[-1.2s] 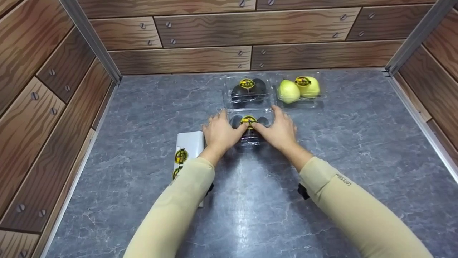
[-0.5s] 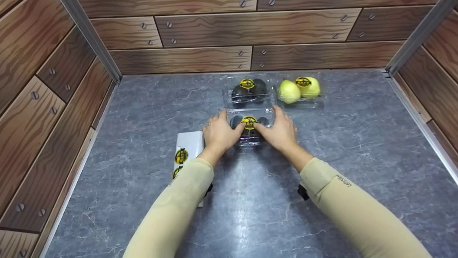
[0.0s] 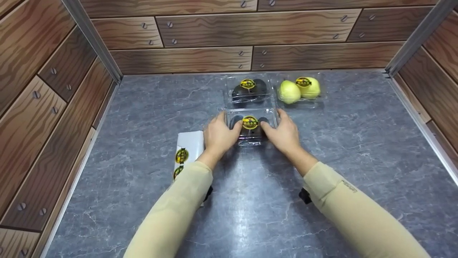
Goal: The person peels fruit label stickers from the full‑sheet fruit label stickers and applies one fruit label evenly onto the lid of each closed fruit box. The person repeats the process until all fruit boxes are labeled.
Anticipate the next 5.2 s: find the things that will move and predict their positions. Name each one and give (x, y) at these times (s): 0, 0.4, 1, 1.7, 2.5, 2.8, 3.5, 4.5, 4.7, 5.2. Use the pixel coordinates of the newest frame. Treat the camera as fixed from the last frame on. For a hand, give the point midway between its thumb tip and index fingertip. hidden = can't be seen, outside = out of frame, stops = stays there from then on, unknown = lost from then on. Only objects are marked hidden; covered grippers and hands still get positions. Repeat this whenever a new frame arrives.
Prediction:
clear plastic box of dark avocados: (250, 128) (250, 128) (249, 128) (232, 127) (210, 122) (201, 121) (197, 110) (198, 108) (198, 107) (197, 103)
white sheet of fruit label stickers: (188, 166) (188, 166) (188, 166) (188, 166) (180, 171) (176, 171) stops
left hand: (239, 121) (239, 126) (242, 129) (224, 127) (198, 123) (191, 120) (186, 109) (187, 110) (188, 109) (186, 106)
right hand: (277, 119) (283, 130) (283, 130) (263, 131) (239, 127) (231, 124) (227, 113) (227, 115) (227, 114) (226, 110)

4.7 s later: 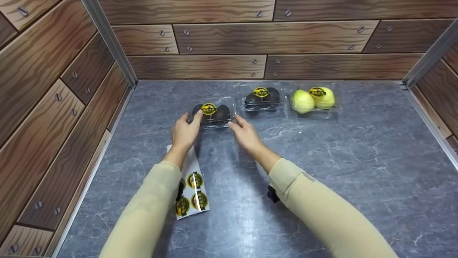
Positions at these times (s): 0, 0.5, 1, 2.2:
clear plastic box of dark avocados: (211, 114) (211, 110) (211, 105) (211, 101)
left hand: (201, 116) (200, 112) (201, 107) (202, 104)

